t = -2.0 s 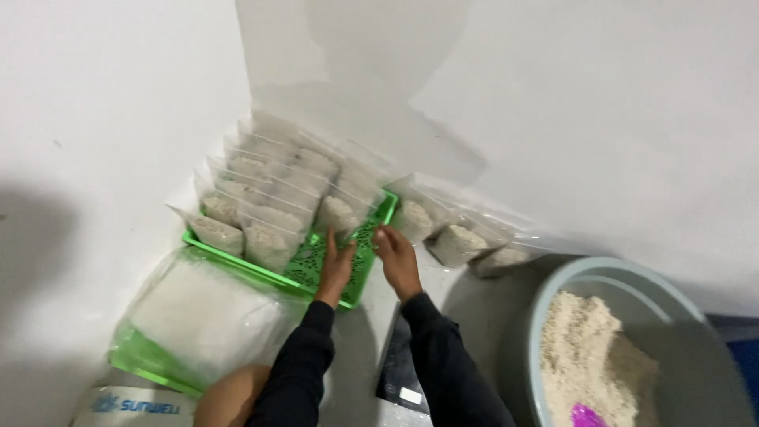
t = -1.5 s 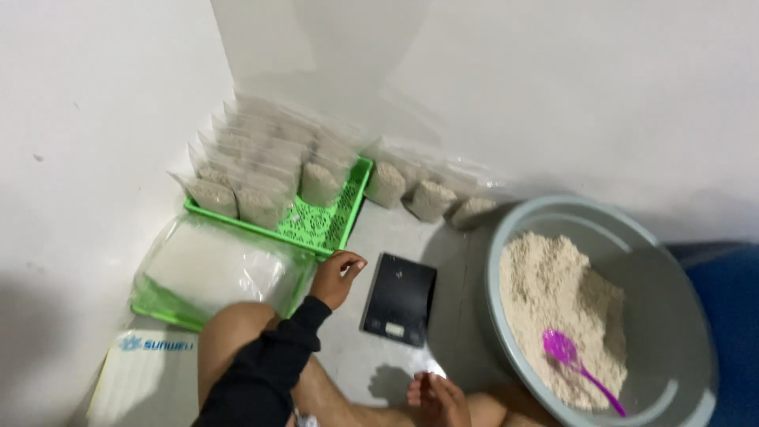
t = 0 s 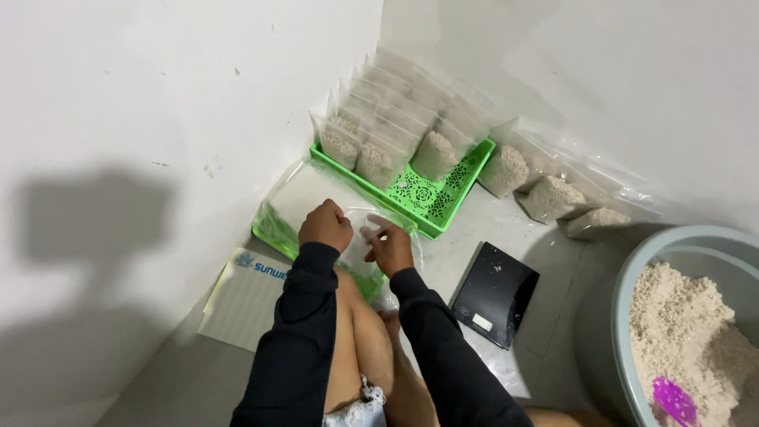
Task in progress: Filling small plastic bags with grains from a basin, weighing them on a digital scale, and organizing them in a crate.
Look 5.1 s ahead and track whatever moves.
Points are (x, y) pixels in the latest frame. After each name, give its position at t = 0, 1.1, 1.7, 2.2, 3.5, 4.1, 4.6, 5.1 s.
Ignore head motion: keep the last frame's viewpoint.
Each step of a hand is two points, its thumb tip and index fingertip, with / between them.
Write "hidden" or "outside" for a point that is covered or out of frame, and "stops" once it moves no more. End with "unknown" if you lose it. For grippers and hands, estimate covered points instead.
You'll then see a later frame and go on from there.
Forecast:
small clear zip bag: hidden (378, 242) (481, 336) (511, 378) (513, 364) (518, 344) (553, 319) outside
magenta plastic scoop: (678, 406) (678, 406) (678, 406) (678, 406) (678, 406) (678, 406) (678, 406) (698, 424)
left hand: (341, 221)/(339, 219) (341, 223)/(342, 220) (442, 282)/(442, 236) (499, 421)/(542, 343) (509, 393)/(535, 325) (512, 364)/(526, 317) (552, 347)/(570, 290) (730, 396)/outside
right hand: (366, 231)/(370, 218) (394, 231)/(393, 229) (523, 345)/(519, 337) (535, 359)/(528, 351) (536, 371)/(535, 355) (513, 367)/(512, 361) outside outside

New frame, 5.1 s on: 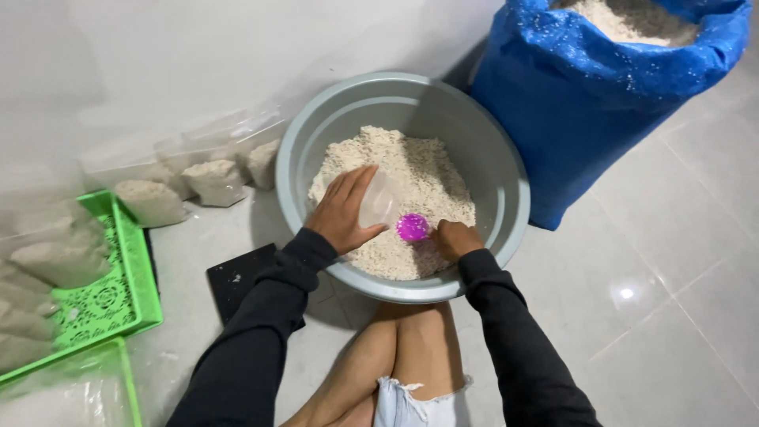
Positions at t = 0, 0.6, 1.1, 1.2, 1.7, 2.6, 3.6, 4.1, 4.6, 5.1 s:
magenta plastic scoop: (425, 229) (414, 247) (415, 247) (421, 241) (439, 193) (415, 180) (399, 241) (444, 191) (380, 183) (433, 166)
left hand: (383, 225)/(378, 166) (377, 238)/(374, 179) (374, 239)/(377, 184) (376, 237)/(375, 181) (391, 233)/(371, 172) (385, 217)/(355, 164) (379, 227)/(364, 176) (380, 226)/(365, 177) (380, 226)/(363, 177) (374, 224)/(360, 175)
right hand: (434, 234)/(444, 234) (427, 247)/(423, 242) (427, 246)/(420, 249) (437, 240)/(432, 243) (465, 195)/(456, 194) (438, 185)/(438, 193) (406, 245)/(403, 246) (459, 191)/(457, 193) (398, 183)/(399, 191) (453, 169)/(460, 172)

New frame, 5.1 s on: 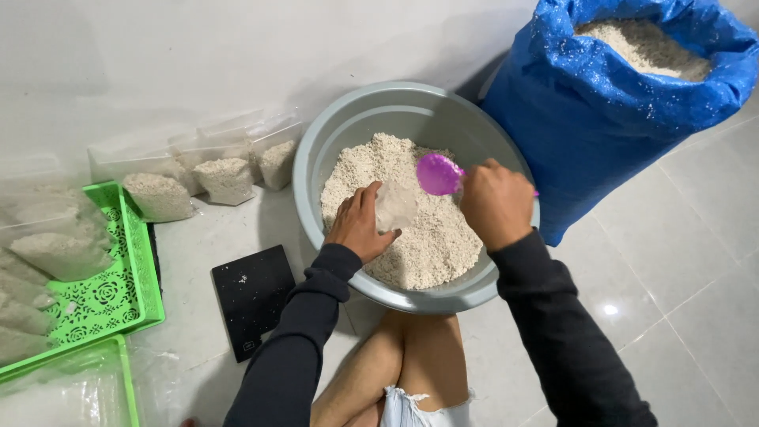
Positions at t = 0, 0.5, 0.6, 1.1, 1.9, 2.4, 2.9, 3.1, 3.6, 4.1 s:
magenta plastic scoop: (454, 178) (421, 235) (417, 242) (459, 212) (437, 178) (426, 213) (424, 249) (444, 235) (434, 187) (464, 187)
right hand: (473, 183)/(480, 186) (431, 240)/(427, 234) (425, 250)/(422, 248) (471, 214)/(465, 221) (455, 189)/(456, 185) (439, 217)/(434, 207) (428, 255)/(426, 253) (456, 235)/(449, 236) (455, 189)/(463, 198) (483, 201)/(485, 207)

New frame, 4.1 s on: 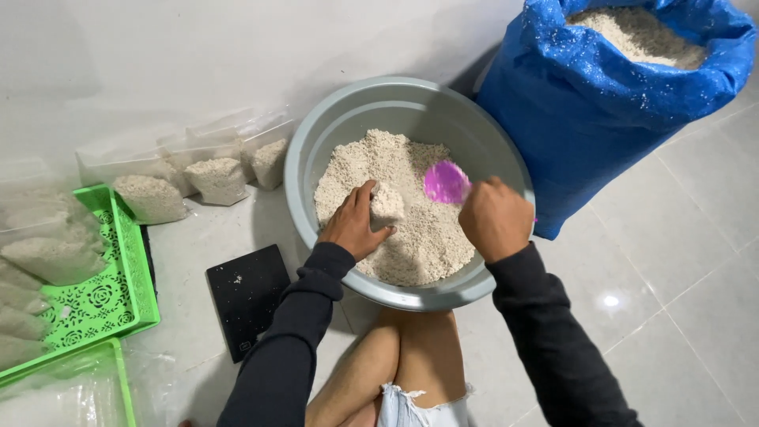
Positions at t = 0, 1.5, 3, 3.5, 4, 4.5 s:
small clear zip bag: (387, 206) (404, 226) (399, 227) (409, 232) (410, 224) (413, 227)
magenta plastic scoop: (459, 185) (441, 259) stops
left hand: (387, 226)/(372, 181) (382, 196)/(378, 197) (380, 203)/(387, 200) (385, 201)/(390, 200) (388, 203)/(389, 204) (393, 201)/(397, 198)
right hand: (480, 198)/(482, 204) (443, 205)/(433, 204) (443, 211)/(432, 210) (454, 211)/(445, 210) (451, 208)/(446, 208) (458, 190)/(456, 194)

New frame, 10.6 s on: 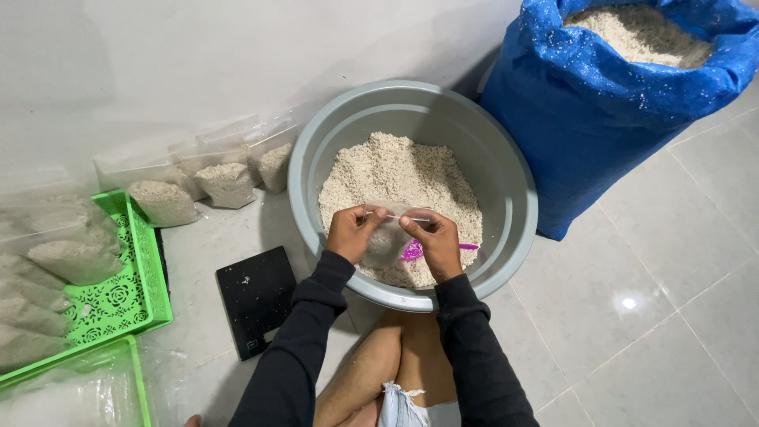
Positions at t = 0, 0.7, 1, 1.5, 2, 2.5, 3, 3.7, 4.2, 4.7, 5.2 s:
small clear zip bag: (388, 237) (390, 234) (392, 229) (212, 312) (227, 304) (241, 296) (241, 296) (241, 299) (220, 281) (80, 291) (56, 281)
left hand: (387, 209)/(387, 216) (382, 211)/(376, 217) (363, 222)/(363, 217) (167, 313)/(162, 308) (195, 314)/(190, 304) (198, 355)/(200, 353) (220, 365)/(222, 372) (214, 336)/(190, 308) (177, 329)/(166, 306) (70, 323)/(36, 328) (69, 315)/(41, 312)
right hand: (400, 221)/(406, 216) (414, 215)/(410, 215) (415, 214)/(413, 217) (230, 287)/(225, 282) (227, 295)/(231, 268) (295, 324)/(297, 307) (308, 338)/(312, 347) (262, 321)/(274, 287) (226, 308)/(233, 294) (99, 300)/(112, 294) (68, 291)/(94, 286)

